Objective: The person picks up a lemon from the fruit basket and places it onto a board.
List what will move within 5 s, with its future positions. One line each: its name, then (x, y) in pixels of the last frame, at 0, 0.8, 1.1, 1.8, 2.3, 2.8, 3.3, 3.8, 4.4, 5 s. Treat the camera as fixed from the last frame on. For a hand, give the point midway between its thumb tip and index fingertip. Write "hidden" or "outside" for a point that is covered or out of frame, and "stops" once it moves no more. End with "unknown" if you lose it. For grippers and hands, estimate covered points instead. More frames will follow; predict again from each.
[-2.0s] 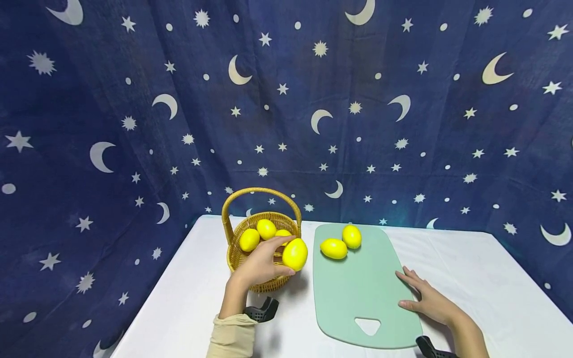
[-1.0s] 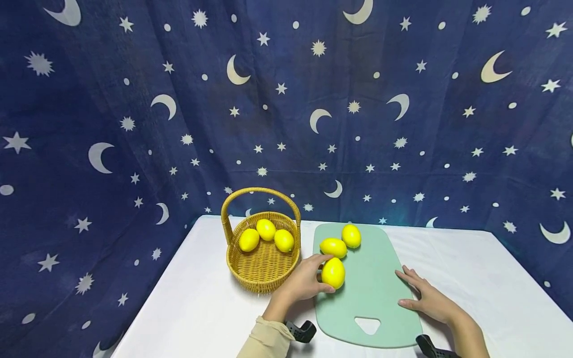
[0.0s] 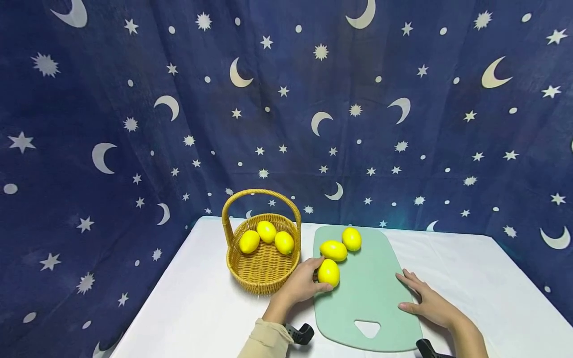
left hand: (331, 272) (331, 271) (331, 271) (330, 270) (330, 269) (332, 266) (305, 253) (291, 233) (292, 237) (291, 241)

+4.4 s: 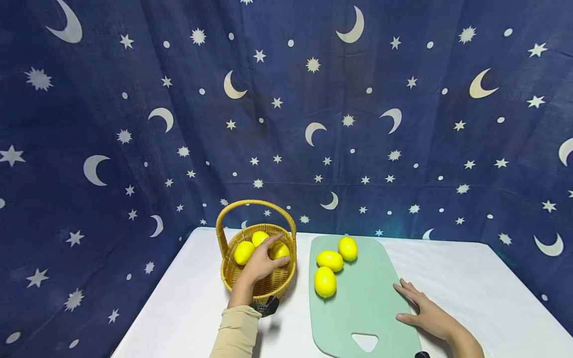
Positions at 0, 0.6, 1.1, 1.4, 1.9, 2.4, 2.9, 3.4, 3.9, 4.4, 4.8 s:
yellow lemon: (281, 254) (281, 255) (280, 264) (280, 265) (280, 265) (280, 266) (277, 267) (278, 266) (287, 267) (304, 273) (310, 276)
left hand: (288, 247) (287, 252) (287, 262) (285, 264) (284, 264) (284, 265) (281, 265) (282, 264) (293, 266) (310, 273) (316, 275)

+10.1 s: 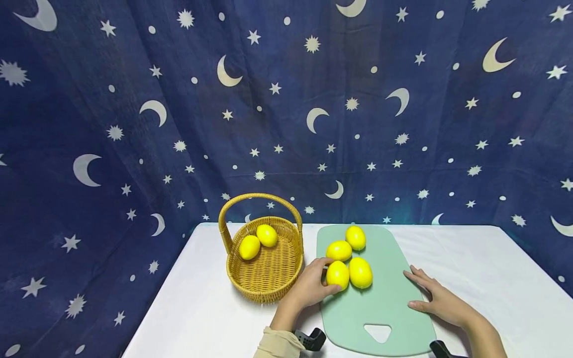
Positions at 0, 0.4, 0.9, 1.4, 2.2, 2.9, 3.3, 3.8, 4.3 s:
left hand: (340, 276) (338, 274) (338, 274) (339, 271) (310, 256) (258, 241) (259, 244) (256, 250) (262, 251)

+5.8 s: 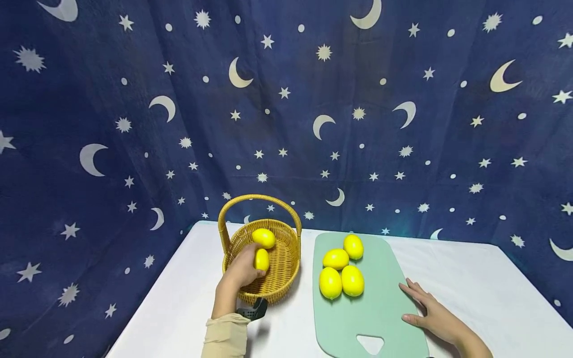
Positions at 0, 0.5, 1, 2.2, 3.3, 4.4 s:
yellow lemon: (353, 281) (353, 281) (353, 281) (353, 281) (364, 282) (373, 280)
yellow lemon: (330, 283) (330, 283) (330, 283) (330, 283) (343, 284) (352, 285)
yellow lemon: (261, 261) (265, 261) (270, 256) (316, 272) (324, 282) (329, 284)
left hand: (265, 261) (269, 262) (275, 255) (321, 271) (328, 282) (332, 284)

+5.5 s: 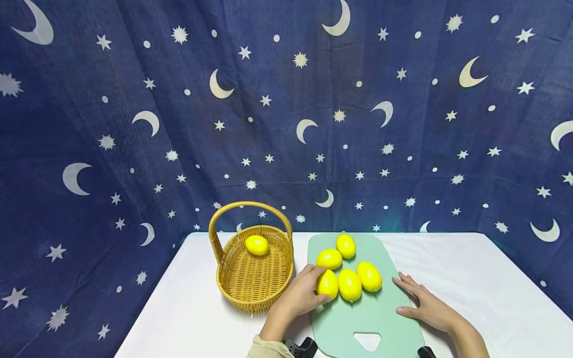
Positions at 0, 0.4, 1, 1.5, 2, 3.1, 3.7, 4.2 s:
left hand: (331, 284) (330, 283) (328, 282) (330, 283) (329, 282) (321, 272) (278, 246) (265, 236)

